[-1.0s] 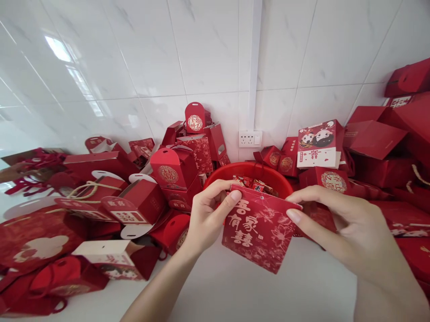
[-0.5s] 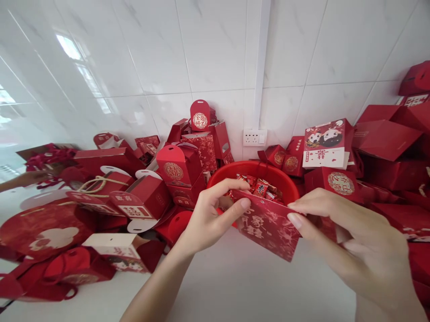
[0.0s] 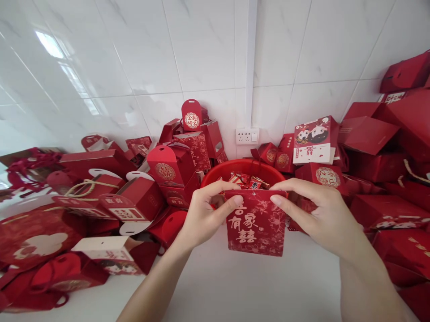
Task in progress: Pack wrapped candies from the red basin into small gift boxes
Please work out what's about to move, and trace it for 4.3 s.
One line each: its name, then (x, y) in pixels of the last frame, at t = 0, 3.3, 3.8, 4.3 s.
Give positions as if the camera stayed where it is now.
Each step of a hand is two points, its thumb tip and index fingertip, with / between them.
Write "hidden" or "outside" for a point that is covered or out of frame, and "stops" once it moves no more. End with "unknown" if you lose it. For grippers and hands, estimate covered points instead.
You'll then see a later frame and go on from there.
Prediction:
red floral gift bag with gold characters: (256, 223) hidden (138, 145) (138, 145)
right hand: (274, 194)/(269, 193) (334, 168)/(328, 170) (420, 157)/(414, 151) outside

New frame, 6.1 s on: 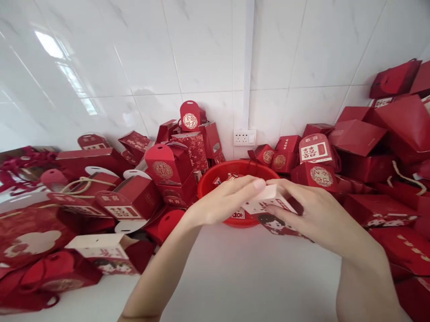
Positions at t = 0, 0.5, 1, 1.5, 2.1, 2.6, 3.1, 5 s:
white and red gift bag with cartoon couple: (277, 210) (263, 229) (250, 249) (239, 265) stops
white square packet with red double-happiness print: (238, 213) (238, 213) (238, 213) (238, 213) (238, 213) (238, 213) (250, 196) (260, 192)
left hand: (266, 184)/(267, 191) (237, 221)/(237, 238) unknown
right hand: (267, 205)/(262, 189) (265, 247)/(251, 214) unknown

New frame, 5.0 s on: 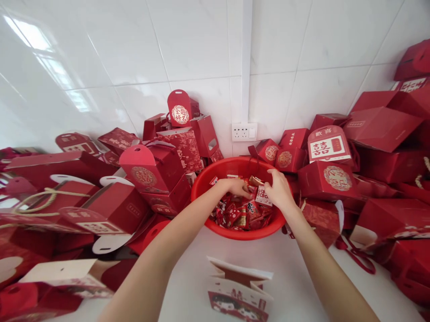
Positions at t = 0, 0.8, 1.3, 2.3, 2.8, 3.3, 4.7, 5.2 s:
orange and red snack packet: hidden hidden hidden hidden hidden hidden (246, 185) (256, 182)
left hand: (253, 199)/(250, 195) (242, 191)/(240, 194) (232, 183)/(231, 182) (236, 201)/(227, 196) (252, 187)/(245, 191) (234, 212)/(238, 197) (256, 179)/(252, 178) (254, 185)/(257, 173)
right hand: (268, 182)/(266, 171) (269, 181)/(265, 172) (266, 182)/(263, 174) (262, 184)/(260, 178) (250, 197)/(249, 191) (250, 197)/(250, 191) (250, 184)/(253, 186) (258, 175)/(261, 175)

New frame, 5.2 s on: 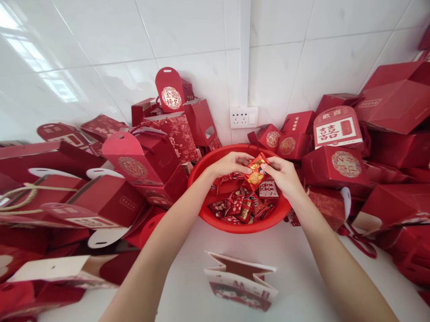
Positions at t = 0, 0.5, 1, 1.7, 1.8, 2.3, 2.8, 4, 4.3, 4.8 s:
orange and red snack packet: (256, 171) (261, 163) (269, 167) (268, 167) (268, 166) (268, 166) (269, 165) (268, 181) stops
red candy packet with white polka dots: hidden hidden hidden hidden hidden (244, 176) (245, 182) (244, 154) stops
left hand: (253, 174)/(256, 162) (254, 174)/(255, 165) (245, 218)/(236, 207) (237, 180)/(245, 179) (236, 181)/(246, 180) (241, 171)/(250, 159) (245, 172)/(254, 173) (252, 161)/(247, 134) (252, 161)/(249, 142) (253, 164)/(252, 146)
right hand: (258, 164)/(261, 164) (266, 159)/(271, 160) (270, 156)/(273, 154) (273, 151)/(270, 153) (273, 151)/(271, 153) (273, 151)/(270, 153) (274, 149)/(273, 152) (257, 170)/(259, 162) (258, 169)/(260, 160) (257, 172)/(258, 164)

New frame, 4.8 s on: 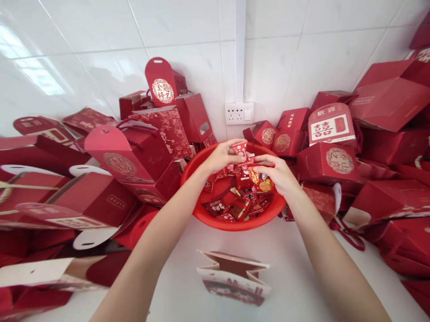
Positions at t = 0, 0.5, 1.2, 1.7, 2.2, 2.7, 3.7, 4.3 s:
red candy packet with white polka dots: (241, 151) (241, 152) (249, 154) (250, 154) (250, 154) (252, 155) (249, 160) (249, 163)
left hand: (248, 161)/(247, 143) (250, 161)/(245, 152) (247, 154)/(242, 149) (247, 157)/(243, 150) (247, 156)/(241, 149) (244, 158)/(244, 152) (248, 151)/(247, 151) (251, 165)/(250, 155)
right hand: (251, 169)/(253, 161) (252, 168)/(254, 161) (256, 163)/(258, 158) stops

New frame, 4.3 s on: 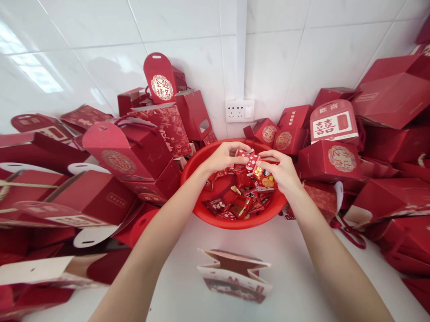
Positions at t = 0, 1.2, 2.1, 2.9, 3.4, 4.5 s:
orange and red snack packet: (265, 177) (265, 177) (267, 176) (263, 173) (270, 165) (274, 166)
small white and red candy packet: hidden hidden hidden (251, 159) (263, 151) (264, 148)
left hand: (252, 163)/(251, 153) (241, 202)/(238, 193) (234, 155)/(236, 153) (250, 164)/(255, 159) (255, 166)/(258, 142) (254, 202)/(259, 190)
right hand: (255, 162)/(259, 157) (255, 162)/(258, 158) (258, 156)/(261, 155) (261, 149)/(261, 154) (269, 149)/(275, 145) (271, 150)/(277, 146)

